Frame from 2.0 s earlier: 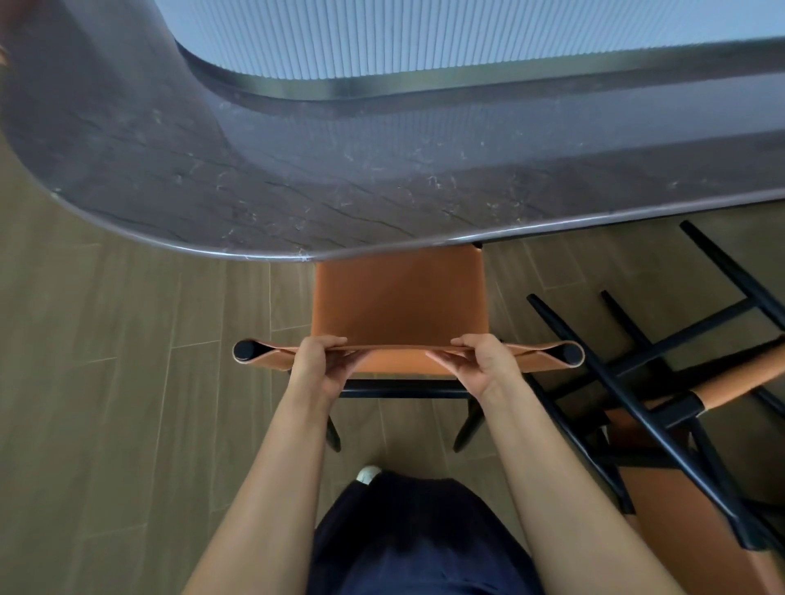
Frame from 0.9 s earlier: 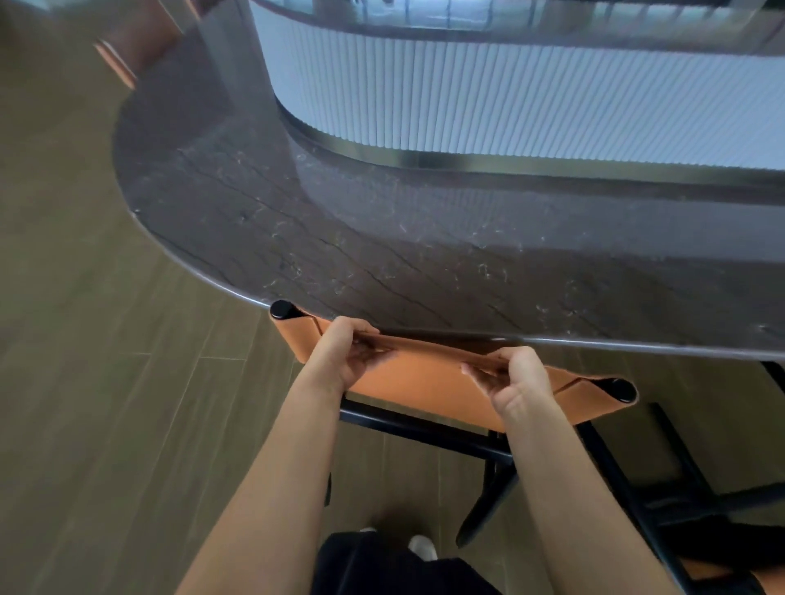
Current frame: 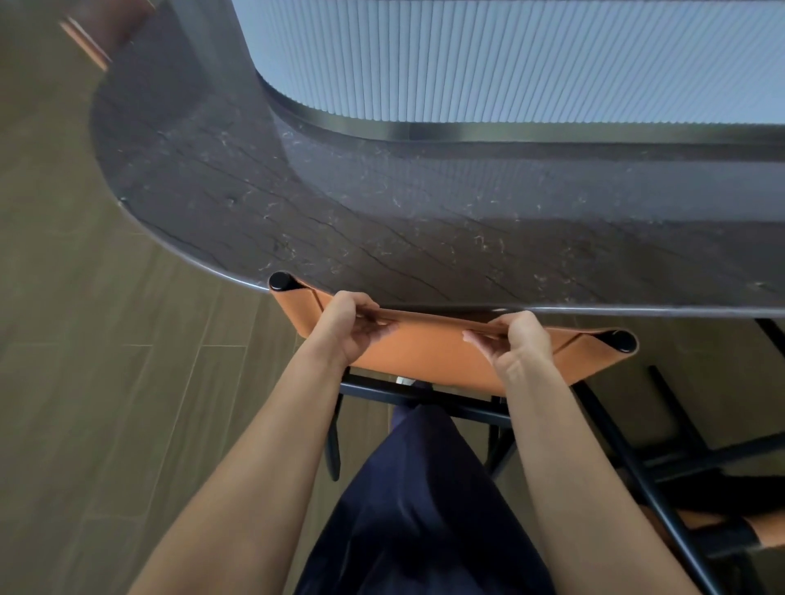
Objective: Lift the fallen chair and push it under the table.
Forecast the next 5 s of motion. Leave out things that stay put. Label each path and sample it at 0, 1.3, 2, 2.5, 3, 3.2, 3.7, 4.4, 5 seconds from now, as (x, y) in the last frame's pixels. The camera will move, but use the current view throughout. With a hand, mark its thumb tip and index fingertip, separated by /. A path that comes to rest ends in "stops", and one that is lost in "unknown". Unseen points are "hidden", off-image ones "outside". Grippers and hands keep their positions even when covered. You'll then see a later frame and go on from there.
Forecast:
orange leather chair with black legs: (429, 356) (455, 332) (459, 358) (457, 361) (469, 372) (434, 320) stops
left hand: (376, 311)/(378, 307) (405, 314)/(410, 315) (412, 363)/(415, 359) (410, 364)/(415, 363) (442, 364)/(439, 371) (455, 373)/(465, 377) (523, 489)/(548, 480) outside outside
right hand: (485, 330)/(486, 319) (506, 319)/(511, 309) (511, 362)/(517, 357) (508, 364)/(510, 359) (540, 372)/(530, 377) (564, 388)/(548, 386) (653, 574)/(626, 553) outside outside

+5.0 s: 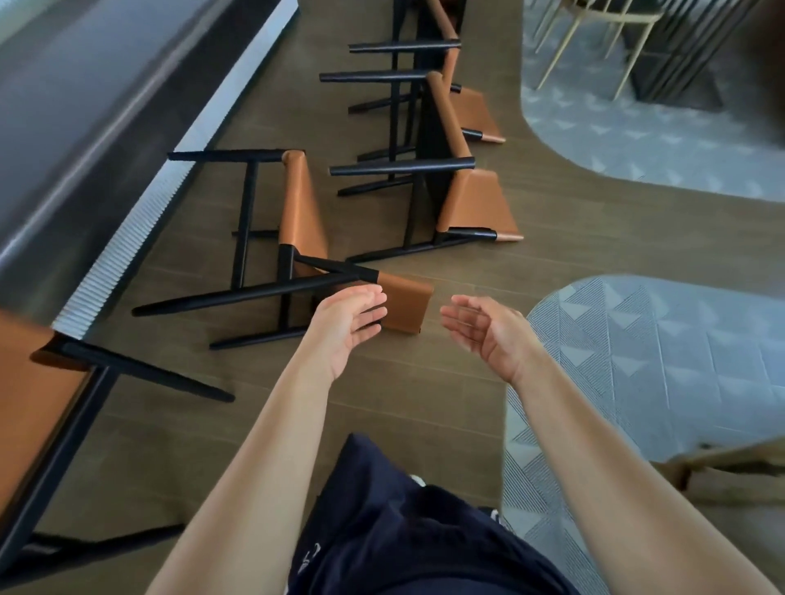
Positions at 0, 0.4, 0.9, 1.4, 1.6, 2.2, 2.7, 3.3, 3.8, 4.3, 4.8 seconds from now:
orange leather chair with black legs: (300, 252) (300, 252) (300, 252) (300, 252) (300, 252) (300, 252) (314, 260) (291, 258) (265, 245) (231, 227) (204, 224)
left hand: (370, 295)/(382, 288) (404, 262)/(410, 264) (436, 257)/(440, 260) (450, 274)/(448, 280) (447, 280)/(445, 286) (445, 301)/(435, 306) (419, 304)/(419, 304) (405, 297)/(397, 296) (364, 269)/(362, 263) (301, 242)/(295, 241) (243, 214)/(249, 220)
right hand: (467, 302)/(451, 300) (482, 268)/(472, 265) (505, 261)/(495, 258) (510, 273)/(501, 272) (496, 286)/(487, 285) (459, 312)/(455, 311) (424, 313)/(415, 313) (407, 310)/(400, 309) (377, 285)/(374, 276) (324, 248)/(322, 242) (295, 232)/(288, 233)

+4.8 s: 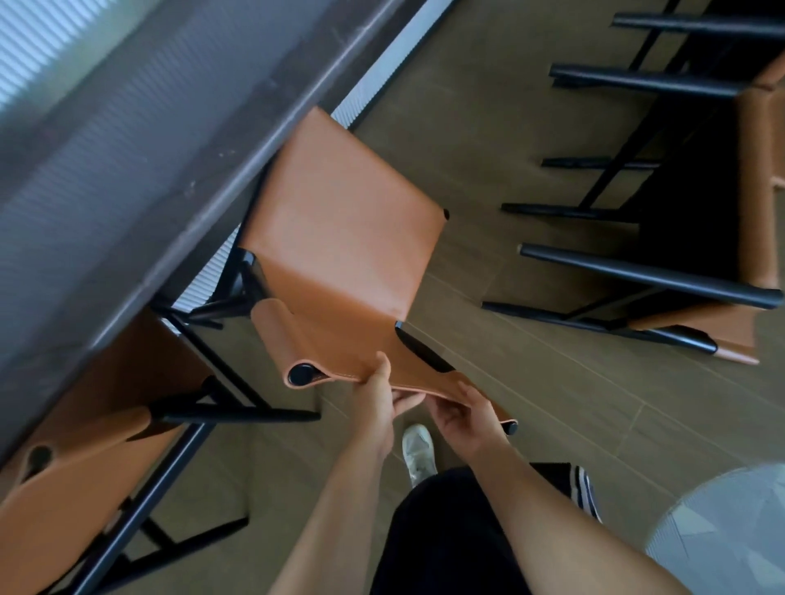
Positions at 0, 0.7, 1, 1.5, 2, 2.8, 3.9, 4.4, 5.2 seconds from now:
orange leather chair with black legs: (337, 288) (339, 251) (354, 237) (362, 229) (359, 241) (333, 267) (339, 272) (333, 277) (318, 279)
left hand: (390, 356)/(394, 361) (429, 290)/(418, 274) (424, 224)/(419, 206) (416, 199)/(403, 180) (386, 224)/(371, 211) (307, 304)/(303, 294) (280, 330)/(292, 333) (296, 350)/(294, 344) (298, 353)/(286, 345)
right hand: (450, 380)/(440, 381) (479, 305)/(478, 302) (482, 225)/(489, 220) (472, 192)/(482, 184) (447, 210)/(453, 199) (362, 253)/(363, 230) (396, 234)/(397, 245) (410, 248)/(408, 247) (413, 251)/(410, 242)

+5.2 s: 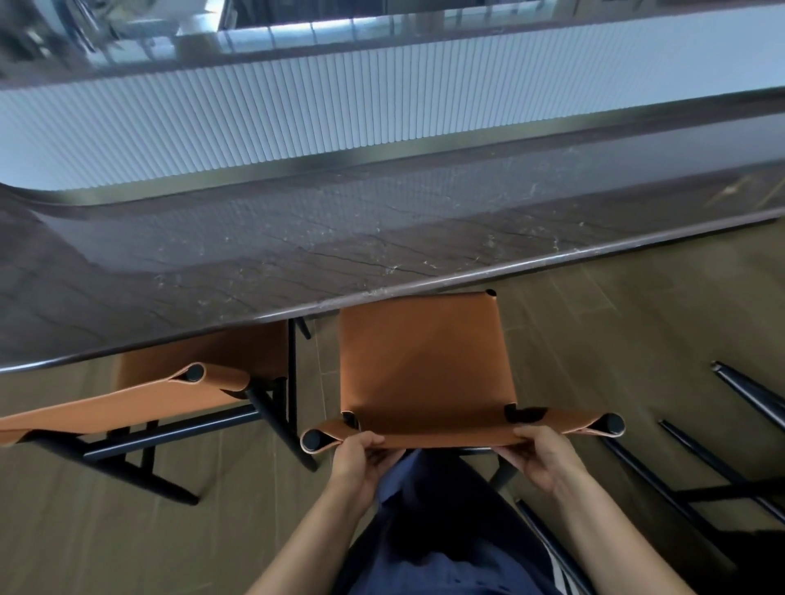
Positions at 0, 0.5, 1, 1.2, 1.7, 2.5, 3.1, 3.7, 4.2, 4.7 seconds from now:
orange leather chair with black legs: (429, 399) (418, 369) (421, 327) (424, 323) (426, 324) (425, 327) (421, 329) (423, 348) stops
left hand: (383, 446)/(382, 435) (366, 408)/(368, 397) (363, 334)/(360, 324) (368, 333)/(365, 322) (370, 327)/(369, 323) (367, 335)/(366, 328) (368, 339)/(366, 331) (381, 344)/(384, 344) (487, 404)/(497, 398) (720, 573)/(725, 565)
right hand: (512, 439)/(514, 428) (491, 402)/(494, 392) (471, 334)/(476, 324) (474, 328)/(480, 320) (473, 326)/(481, 318) (476, 329)/(483, 321) (476, 332)/(482, 327) (513, 348)/(493, 345) (642, 462)/(613, 443) outside

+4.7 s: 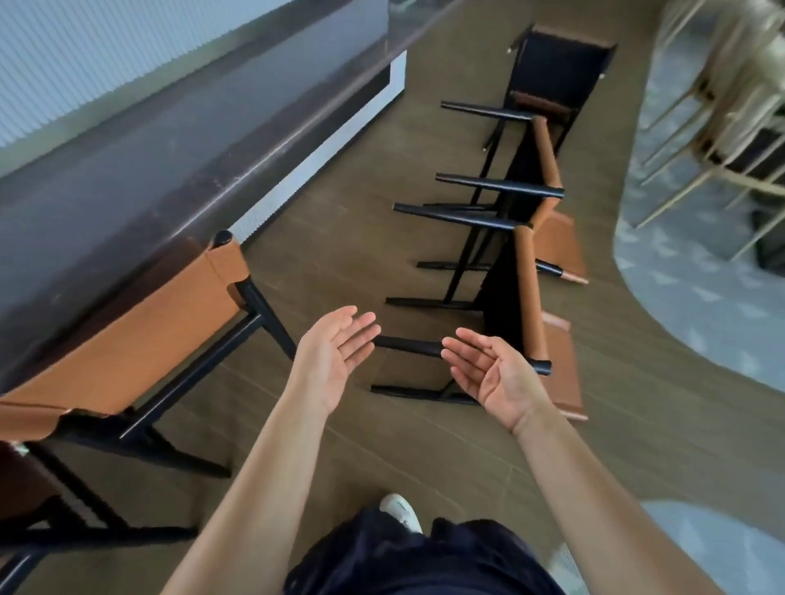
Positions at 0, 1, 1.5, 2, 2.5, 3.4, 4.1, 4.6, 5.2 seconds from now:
left hand: (348, 315)/(357, 309) (683, 406)/(701, 408) (710, 363)/(721, 364) (749, 278)/(765, 279) (761, 269)/(770, 264) (726, 253)/(727, 246) (768, 264)/(763, 253) (706, 303)/(699, 295) (596, 339)/(594, 333)
right hand: (477, 341)/(455, 333) outside/(772, 493) outside outside outside outside/(783, 220) (773, 206)/(769, 209) (701, 245)/(692, 250) (597, 312)/(592, 316)

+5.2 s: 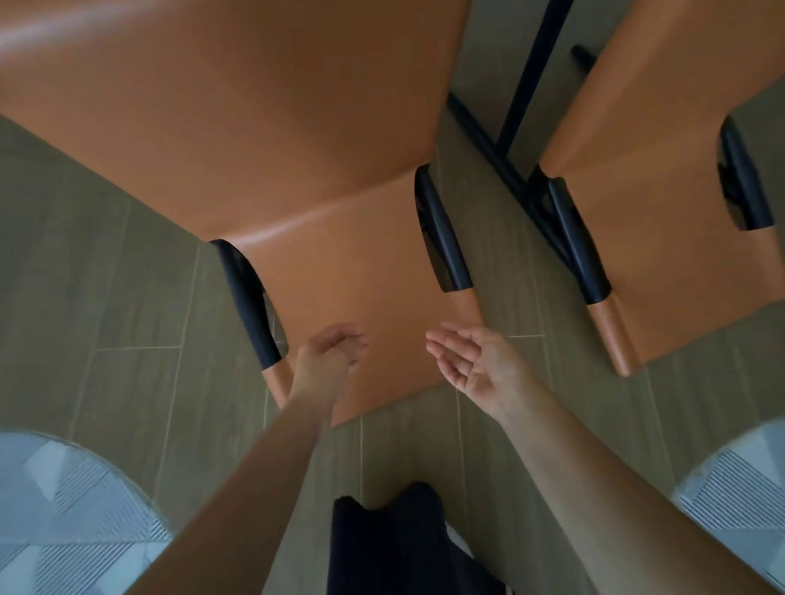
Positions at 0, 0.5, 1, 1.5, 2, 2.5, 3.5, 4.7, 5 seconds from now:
orange leather chair with black legs: (321, 202) (321, 202) (321, 202) (321, 202) (320, 212) (315, 213) (181, 27) outside outside
left hand: (359, 343)/(369, 333) (386, 347)/(392, 330) (390, 382)/(399, 348) (381, 398)/(396, 364) (375, 400)/(399, 369) (366, 402)/(392, 377) (237, 345)/(287, 284) outside outside
right hand: (457, 336)/(438, 329) (430, 332)/(414, 328) (432, 357)/(419, 355) (438, 377)/(429, 379) (429, 366)/(431, 373) (426, 371)/(426, 372) (383, 281)/(367, 294) outside outside

